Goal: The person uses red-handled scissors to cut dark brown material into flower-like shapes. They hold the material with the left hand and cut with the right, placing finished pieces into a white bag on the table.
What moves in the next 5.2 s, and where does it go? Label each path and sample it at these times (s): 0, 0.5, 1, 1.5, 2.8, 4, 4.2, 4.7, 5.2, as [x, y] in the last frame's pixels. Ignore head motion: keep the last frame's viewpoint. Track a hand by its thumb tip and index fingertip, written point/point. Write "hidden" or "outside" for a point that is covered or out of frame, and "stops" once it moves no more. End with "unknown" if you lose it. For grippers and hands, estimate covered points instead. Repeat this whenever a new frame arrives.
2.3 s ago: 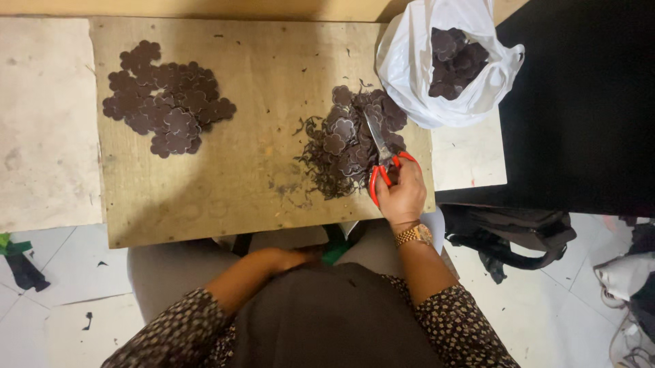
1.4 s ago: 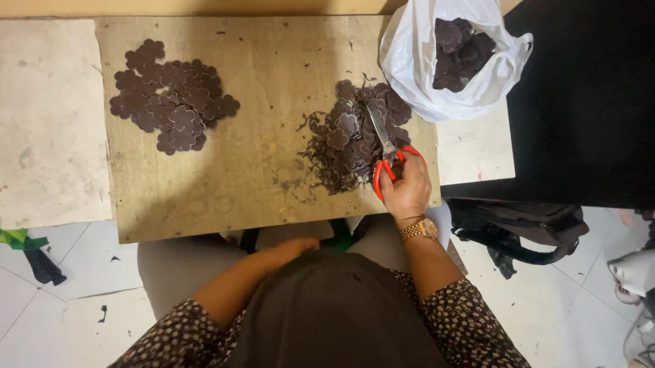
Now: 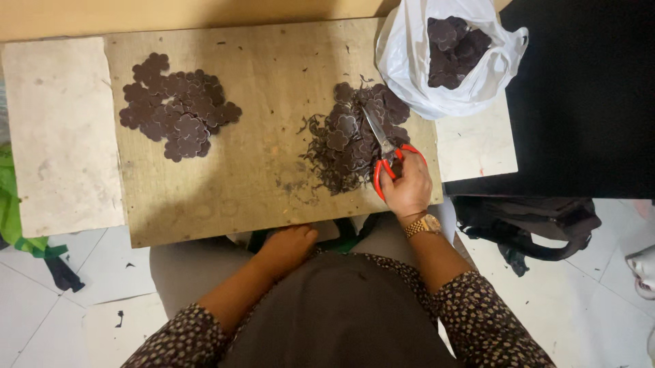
red-handled scissors: [388, 149] [384, 148] [383, 147] [386, 148] [484, 109] [507, 114] [465, 120] [405, 143] [413, 145]
dark brown piece with flower outline: [346, 125] [346, 125] [346, 125] [339, 115] [412, 97] [416, 107] [400, 88] [397, 79] [409, 88]
left hand: [312, 248]/[313, 237] [326, 247]/[329, 238] [342, 142]/[326, 119] [337, 115]/[331, 106] [417, 132]/[406, 80] [398, 109]/[408, 101] [386, 99]/[390, 85] [389, 98]/[383, 88] [402, 112]/[392, 101]
right hand: [382, 168]/[400, 152] [381, 167]/[396, 153] [380, 168]/[395, 151] [378, 159]/[397, 144] [422, 107]/[447, 102] [438, 119]/[461, 119] [411, 138]/[421, 123] [384, 163]/[369, 147] [396, 163]/[373, 128]

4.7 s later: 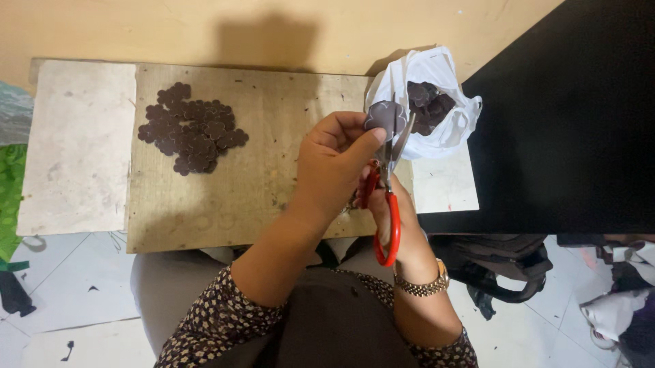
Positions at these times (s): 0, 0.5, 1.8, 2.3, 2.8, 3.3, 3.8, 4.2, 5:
dark brown piece with flower outline: [385, 120] [394, 127] [386, 130] [383, 128] [380, 124] [377, 123] [375, 124] [372, 125] [376, 133]
left hand: [378, 133]/[373, 126] [388, 144]/[380, 136] [388, 145]/[377, 153] [385, 142]/[376, 151] [380, 138]/[367, 146] [377, 136]/[365, 145] [377, 136]/[362, 142] [372, 135]/[358, 138] [373, 143]/[362, 143]
right hand: [371, 187]/[358, 174] [381, 185]/[362, 159] [385, 185]/[369, 153] [389, 189]/[360, 165] [389, 184]/[360, 175] [385, 181]/[361, 174] [384, 188]/[371, 199] [378, 189]/[370, 201] [380, 198]/[362, 195]

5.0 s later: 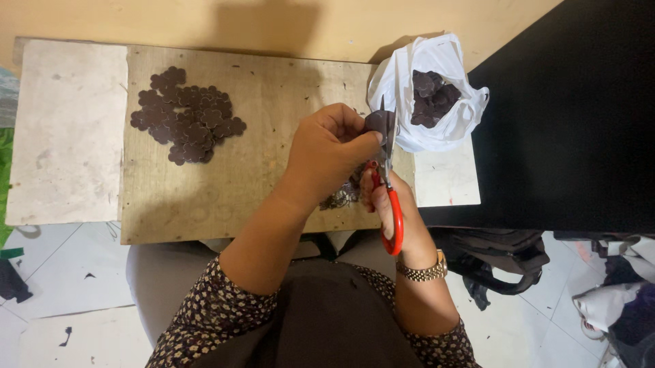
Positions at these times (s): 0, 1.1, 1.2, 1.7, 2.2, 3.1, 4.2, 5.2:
dark brown piece with flower outline: [380, 125] [381, 129] [380, 128] [378, 128] [375, 124] [367, 128] [379, 145] [373, 140]
left hand: [376, 136]/[365, 135] [376, 141]/[364, 139] [375, 140]/[365, 139] [375, 137]/[365, 134] [374, 135]/[369, 129] [368, 139]/[364, 141] [385, 156]/[376, 156] [374, 145]/[370, 150]
right hand: [382, 192]/[363, 189] [378, 193]/[362, 183] [378, 192]/[364, 186] [376, 188]/[361, 183] [378, 190]/[356, 169] [373, 198]/[355, 179] [380, 190]/[354, 166] [376, 202]/[349, 175]

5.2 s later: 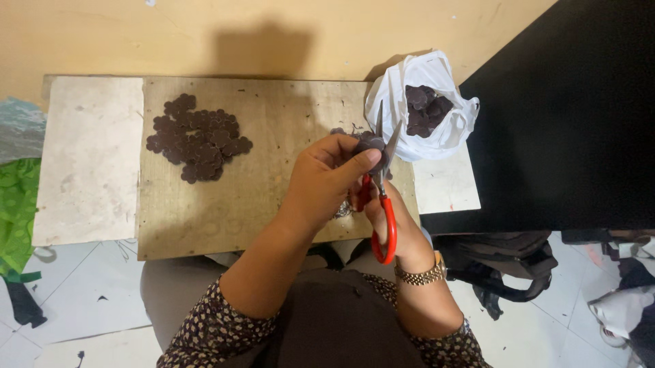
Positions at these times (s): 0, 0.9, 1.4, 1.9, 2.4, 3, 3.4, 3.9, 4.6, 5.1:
dark brown piece with flower outline: [370, 150] [370, 145] [364, 146] [357, 145] [361, 148] [359, 147] [354, 146] [366, 135] [366, 139] [361, 138]
left hand: [372, 155]/[369, 160] [370, 149]/[365, 157] [365, 149]/[367, 151] [358, 148]/[362, 147] [365, 151]/[367, 152] [362, 150]/[365, 152] [360, 149]/[361, 146] [367, 141]/[368, 146] [366, 146]/[363, 153] [361, 143]/[357, 148]
right hand: [377, 207]/[351, 185] [378, 194]/[356, 198] [378, 194]/[359, 203] [375, 201]/[352, 196] [378, 201]/[355, 189] [376, 193]/[359, 198] [373, 196]/[365, 206] [378, 192]/[360, 191] [378, 193]/[360, 199] [375, 197]/[362, 206]

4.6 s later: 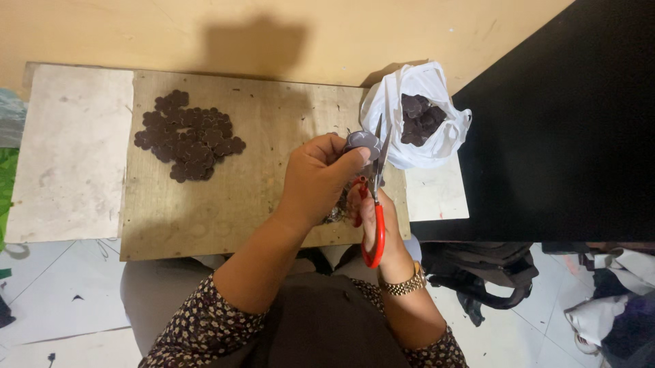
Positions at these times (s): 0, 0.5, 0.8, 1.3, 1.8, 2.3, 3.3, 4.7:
right hand: [371, 200]/[353, 205] [368, 204]/[355, 212] [366, 207]/[357, 217] [368, 198]/[345, 192] [356, 195]/[347, 195] [357, 199]/[343, 195] [366, 204]/[352, 208] [368, 209]/[355, 211]

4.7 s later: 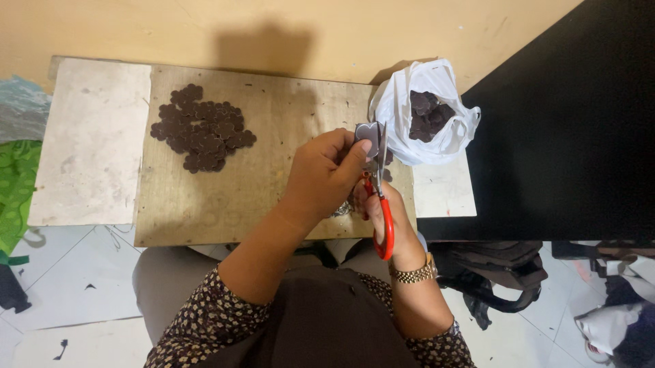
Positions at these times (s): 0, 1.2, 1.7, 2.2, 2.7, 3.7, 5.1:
dark brown piece with flower outline: [367, 138] [367, 141] [372, 151] [364, 150] [360, 152] [367, 150] [371, 157]
left hand: [366, 144]/[363, 157] [367, 148]/[364, 151] [372, 157]/[369, 154] [370, 158]/[372, 156] [363, 163]/[356, 141] [371, 163]/[360, 139] [374, 164]/[371, 162]
right hand: [375, 200]/[362, 204] [373, 199]/[356, 195] [382, 210]/[349, 195] [381, 214]/[354, 203] [373, 215]/[359, 209] [379, 206]/[367, 213] [382, 207]/[351, 190]

